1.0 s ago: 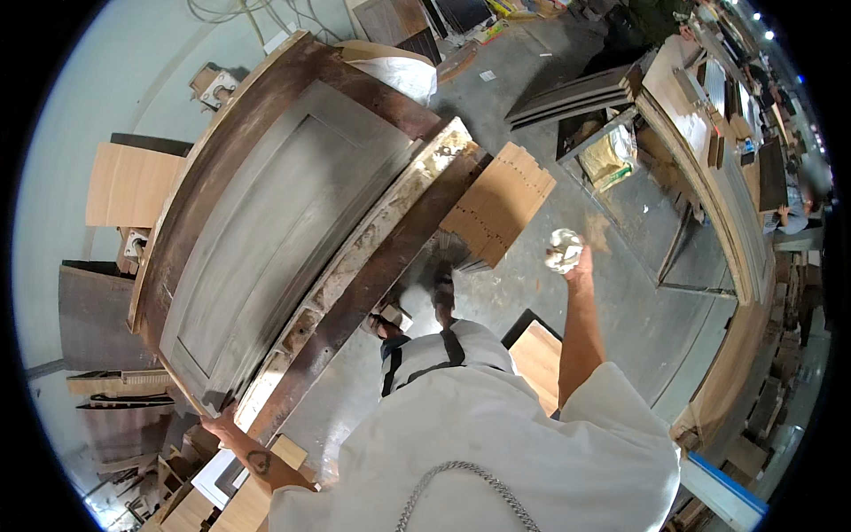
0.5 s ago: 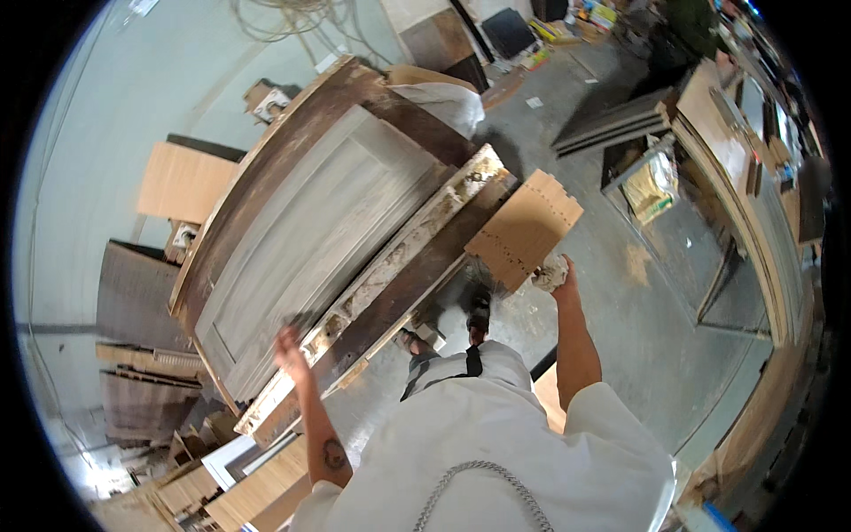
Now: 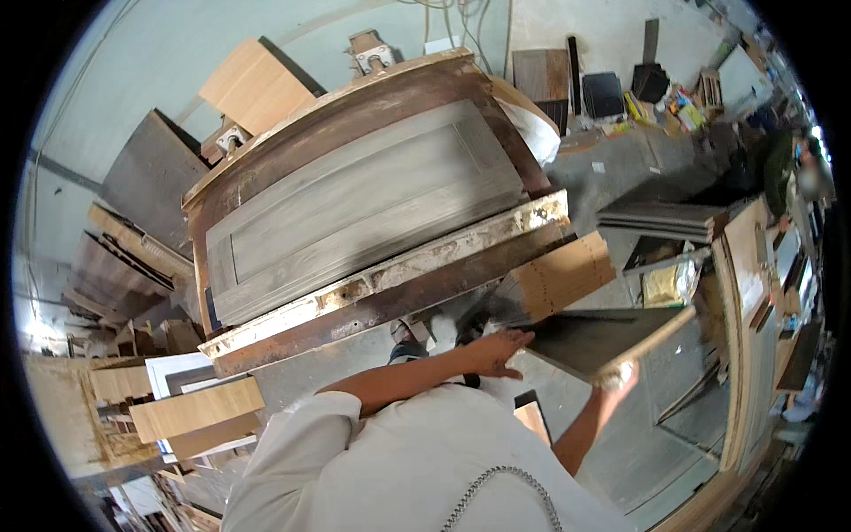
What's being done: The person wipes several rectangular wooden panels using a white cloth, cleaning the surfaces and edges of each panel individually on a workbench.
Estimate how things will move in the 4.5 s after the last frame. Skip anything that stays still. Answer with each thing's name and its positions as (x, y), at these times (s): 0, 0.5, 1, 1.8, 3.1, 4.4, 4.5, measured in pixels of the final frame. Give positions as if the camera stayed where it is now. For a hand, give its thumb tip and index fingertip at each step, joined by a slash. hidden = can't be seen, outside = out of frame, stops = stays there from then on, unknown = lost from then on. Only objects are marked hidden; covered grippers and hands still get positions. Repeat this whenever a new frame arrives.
crumpled white cloth: (616, 376) (439, 308) (346, 277) (376, 132) (477, 124) (486, 123) (491, 123)
grey wooden door panel: (598, 338) (462, 142) (277, 146) (316, 146) (338, 172) (379, 190) (382, 190)
left hand: (519, 376)/(531, 334) (508, 339)/(528, 316) (276, 177)/(308, 166) (281, 147)/(309, 151) (259, 183)/(237, 197) unknown
right hand: (634, 360)/(624, 356) (437, 271)/(482, 130) (343, 234)/(338, 241) (372, 106)/(370, 123) (463, 120)/(471, 96) (472, 115)/(477, 90) (474, 115)/(481, 91)

